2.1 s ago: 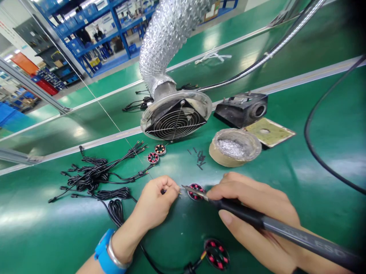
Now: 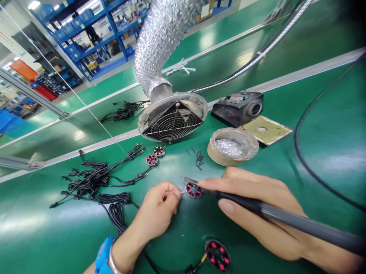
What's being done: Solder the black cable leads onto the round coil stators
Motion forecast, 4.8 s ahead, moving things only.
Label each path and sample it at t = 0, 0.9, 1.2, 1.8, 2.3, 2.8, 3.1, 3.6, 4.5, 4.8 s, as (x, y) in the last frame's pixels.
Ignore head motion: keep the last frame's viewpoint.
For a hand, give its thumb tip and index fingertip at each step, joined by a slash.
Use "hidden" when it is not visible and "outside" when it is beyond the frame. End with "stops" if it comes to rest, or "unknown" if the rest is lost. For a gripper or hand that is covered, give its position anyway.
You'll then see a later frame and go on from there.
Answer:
soldering iron: (266, 210) (273, 227) (274, 224) (211, 211) (211, 213) (218, 207) (217, 203) (219, 202) (275, 206) (278, 209)
round stator with red coils: (194, 190) (194, 190) (194, 190) (189, 192) (185, 193) (188, 189) (190, 190) (191, 187) stops
bundled black cable: (117, 216) (117, 216) (117, 217) (112, 222) (112, 223) (113, 220) (114, 218) (117, 217) (120, 214) (120, 213)
thin solder wire: (112, 135) (112, 137) (111, 136) (104, 119) (103, 119) (102, 122) (102, 123) (100, 124) (102, 126) (103, 127)
left hand: (180, 190)/(177, 201) (180, 191)/(178, 202) (181, 191)/(177, 203) (181, 198)/(178, 208) (180, 197)/(178, 209) (182, 197)/(176, 204) (183, 194)/(176, 202) (188, 192)/(175, 202) stops
right hand: (221, 197)/(200, 184) (232, 212)/(215, 211) (225, 204)/(208, 192) (194, 196)/(182, 204) (192, 200)/(181, 203) (198, 198)/(187, 199) (195, 198)/(186, 192) (195, 192)/(184, 182) (233, 202)/(222, 204) (236, 204)/(225, 207)

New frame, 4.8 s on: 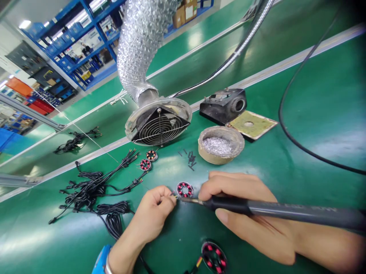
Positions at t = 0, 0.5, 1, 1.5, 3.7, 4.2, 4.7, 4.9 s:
soldering iron: (257, 208) (280, 215) (229, 214) (202, 213) (198, 212) (165, 198) (137, 186) (82, 134)
round stator with red coils: (185, 190) (185, 190) (185, 190) hidden (190, 217) (156, 198) (126, 182) (73, 134)
bundled black cable: (114, 225) (114, 225) (113, 227) (112, 229) (118, 265) outside (46, 209) (31, 155)
thin solder wire: (91, 139) (92, 139) (91, 140) (90, 140) (106, 185) (103, 181) (33, 170) (35, 166)
left hand: (179, 195)/(169, 206) (177, 196)/(168, 206) (173, 199)/(171, 204) (176, 196)/(167, 206) (96, 261)/(108, 244) outside (25, 225)/(29, 212) (24, 173)/(20, 167)
right hand: (221, 206)/(209, 210) (230, 204)/(219, 205) unknown

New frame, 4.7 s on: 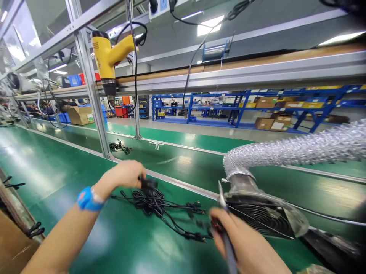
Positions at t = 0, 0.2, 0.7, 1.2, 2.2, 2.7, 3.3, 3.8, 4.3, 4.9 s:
soldering iron: (228, 240) (182, 157) (199, 156) (200, 166) outside outside outside outside outside outside
round stator with red coils: (216, 225) (180, 154) (189, 162) (194, 161) (214, 166) stops
round stator with red coils: (213, 225) (213, 225) (213, 225) (213, 225) (231, 253) outside outside outside outside outside
round stator with copper coils: (221, 223) (221, 223) (221, 223) (221, 223) (235, 249) (242, 267) stops
bundled black cable: (148, 185) (150, 146) (164, 152) stops
thin solder wire: (165, 161) (159, 156) (148, 149) (145, 149) (215, 186) (206, 174) (207, 165) (216, 168) (214, 166) (205, 161)
left hand: (138, 184)/(142, 178) (146, 153)/(143, 147) (127, 170)/(124, 179) (127, 171)/(127, 180) (253, 265)/(237, 251) outside outside outside outside outside
right hand: (217, 227)/(205, 216) (178, 160)/(180, 155) (191, 160)/(195, 157) (193, 162)/(195, 156) outside outside outside outside outside outside

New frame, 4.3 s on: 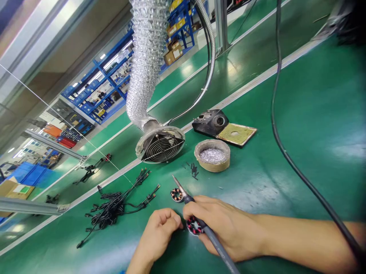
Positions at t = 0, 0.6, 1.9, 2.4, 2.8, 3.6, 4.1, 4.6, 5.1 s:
soldering iron: (208, 231) (209, 231) (200, 215) (205, 223) (207, 223) (215, 229) (206, 225) (208, 219) (207, 226)
round stator with red coils: (194, 225) (194, 224) (195, 221) (196, 222) (200, 222) (204, 223) (201, 222) (199, 222) (196, 222)
bundled black cable: hidden hidden (114, 232) (107, 248) outside outside (120, 272) (122, 270) (119, 272)
thin solder wire: (106, 158) (102, 158) (116, 166) (117, 165) (111, 160) (122, 148) (110, 152) (113, 150) (110, 149)
left hand: (184, 217)/(178, 229) (194, 237)/(187, 245) (123, 196)/(124, 204) (126, 205)/(126, 217) (145, 240)/(144, 252) (179, 216)/(186, 231) (183, 223)/(185, 235) (180, 219)/(182, 225) (187, 218)/(191, 230)
right hand: (208, 233)/(190, 225) (208, 230)/(192, 225) (205, 223)/(187, 216) (209, 225)/(187, 220) (211, 226)/(187, 217) (198, 223)/(190, 225) (189, 224)/(184, 217) (189, 222)/(184, 208) (192, 220)/(181, 218)

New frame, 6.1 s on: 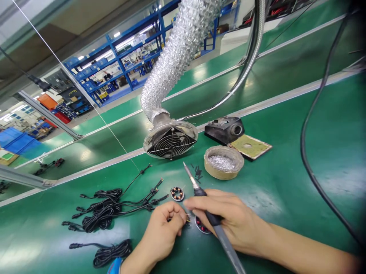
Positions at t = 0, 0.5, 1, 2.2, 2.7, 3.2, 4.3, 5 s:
soldering iron: (218, 228) (258, 217) (258, 218) (230, 230) (221, 231) (217, 228) (250, 223) (260, 227)
round stator with red coils: (203, 224) (205, 221) (205, 221) (203, 222) (203, 221) (203, 223) (199, 217) (199, 217)
bundled black cable: (112, 253) (115, 249) (117, 248) (118, 247) (117, 248) (118, 247) stops
thin solder wire: (112, 132) (114, 139) (119, 143) (120, 146) stops
right hand: (197, 213)/(183, 208) (223, 212)/(220, 217) (222, 213)/(220, 218) (203, 212)/(191, 214) (204, 219)/(193, 219) (202, 223)/(191, 210) (215, 209)/(197, 194) (227, 223)/(218, 224)

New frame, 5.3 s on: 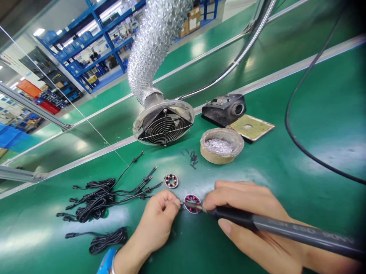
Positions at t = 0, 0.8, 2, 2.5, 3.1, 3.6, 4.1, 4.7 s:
soldering iron: (260, 222) hidden (214, 215) (234, 215) (265, 222) (272, 228) (271, 185) (206, 213)
round stator with red coils: (192, 204) hidden (190, 202) (191, 201) (191, 201) (191, 201) (191, 201) (184, 201)
left hand: (182, 198)/(174, 210) (181, 199)/(177, 216) (182, 203)/(176, 213) (182, 202)/(178, 211) (181, 202)/(178, 212) (183, 200)/(178, 212) (183, 203)/(179, 213) (176, 209)/(173, 213)

